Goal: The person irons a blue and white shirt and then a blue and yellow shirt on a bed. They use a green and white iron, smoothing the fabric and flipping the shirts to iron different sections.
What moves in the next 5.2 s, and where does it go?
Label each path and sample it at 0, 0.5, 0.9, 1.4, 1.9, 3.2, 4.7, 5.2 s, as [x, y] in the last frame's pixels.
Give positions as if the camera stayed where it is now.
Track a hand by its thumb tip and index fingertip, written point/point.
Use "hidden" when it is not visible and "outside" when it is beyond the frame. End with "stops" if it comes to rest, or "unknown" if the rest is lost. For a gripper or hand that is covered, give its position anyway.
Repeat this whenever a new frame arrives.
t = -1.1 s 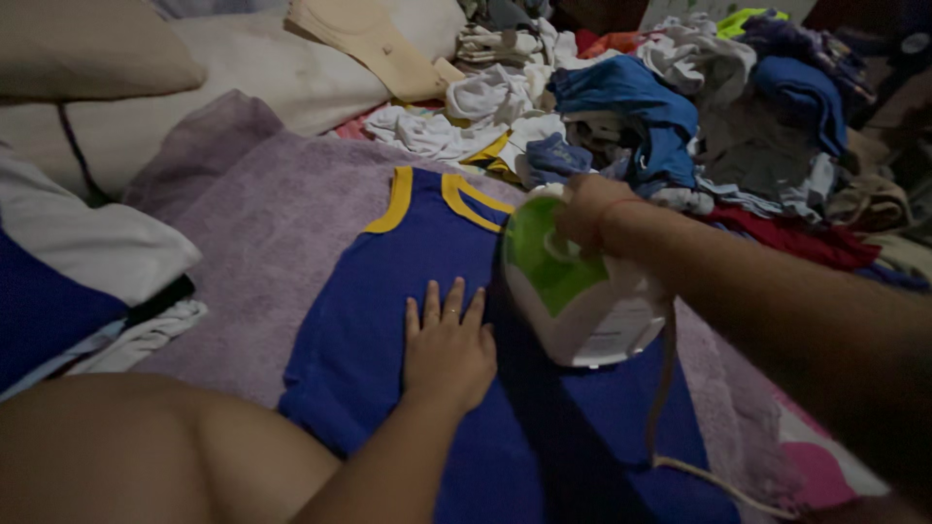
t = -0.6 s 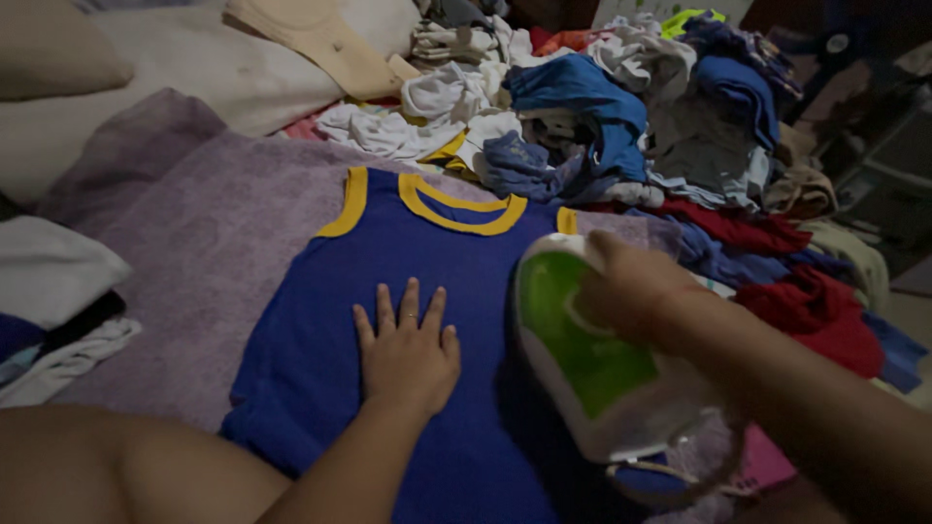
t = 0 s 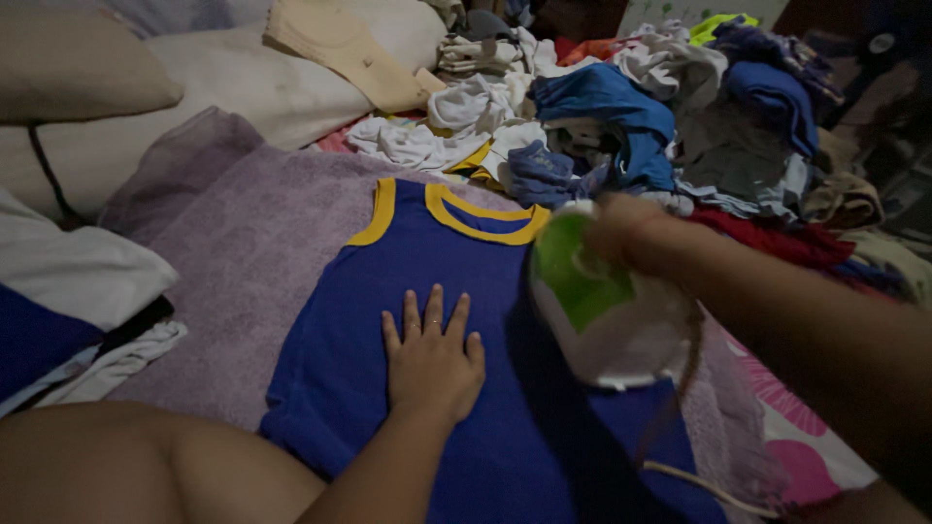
green and white iron: [604, 294] [636, 347] [610, 296] [663, 377] [758, 331] stops
blue sleeveless shirt with yellow trim: [488, 371] [488, 371] [488, 371] [488, 371] [488, 371] [622, 253] [490, 383] [493, 372]
left hand: [475, 335]/[462, 292] [475, 337]/[462, 291] [475, 333]/[460, 290] [480, 334]/[459, 292] [579, 319]/[582, 272] [651, 61]/[646, 52] [381, 211]/[322, 187] [365, 240]/[344, 207]
right hand: [585, 241]/[602, 224] [615, 290]/[630, 264] [596, 241]/[610, 238] [649, 313]/[663, 267] [745, 269]/[750, 231] [649, 60]/[619, 78] [621, 213]/[616, 222] [559, 303]/[583, 249]

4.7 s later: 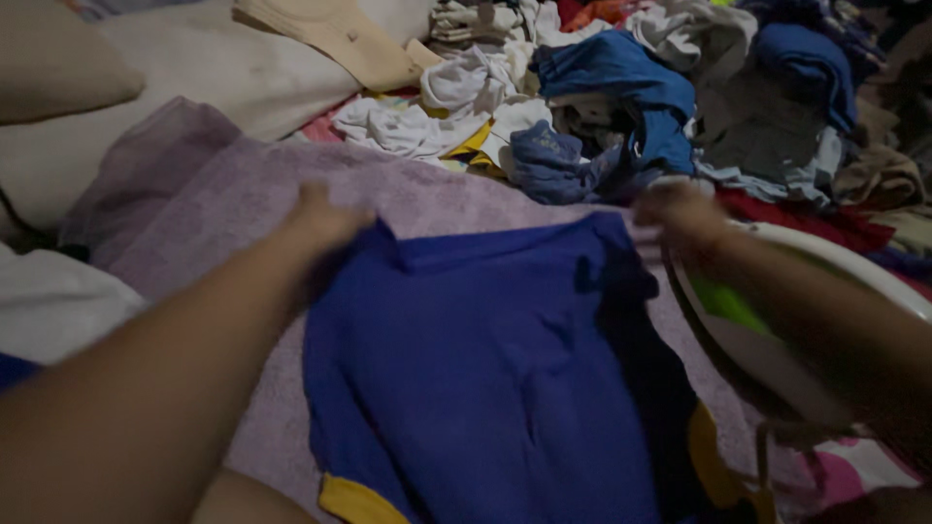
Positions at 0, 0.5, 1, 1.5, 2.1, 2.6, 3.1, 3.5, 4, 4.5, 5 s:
green and white iron: [765, 317] [765, 317] [765, 317] [765, 317] [765, 317] [796, 321] [715, 310] [653, 281] [647, 329] [596, 257] [588, 348]
blue sleeveless shirt with yellow trim: [502, 393] [505, 383] [511, 401] [516, 367] [507, 379] stops
left hand: [378, 209]/[312, 184] [362, 242]/[337, 207] [387, 245]/[348, 224] [368, 215]/[373, 204] [444, 308]/[391, 270] [637, 354]/[600, 314] [534, 347]/[520, 299] [516, 342]/[498, 289] [494, 335]/[477, 289] [484, 336]/[472, 296] [458, 329]/[431, 289]
right hand: [641, 201]/[635, 209] [574, 305]/[599, 243] [611, 259]/[601, 207] [605, 211]/[601, 186] [600, 314]/[618, 272] [798, 273]/[804, 264] [737, 235]/[730, 207] [643, 223]/[662, 214] [646, 249]/[634, 248] [580, 182]/[583, 190] [565, 257]/[577, 264]

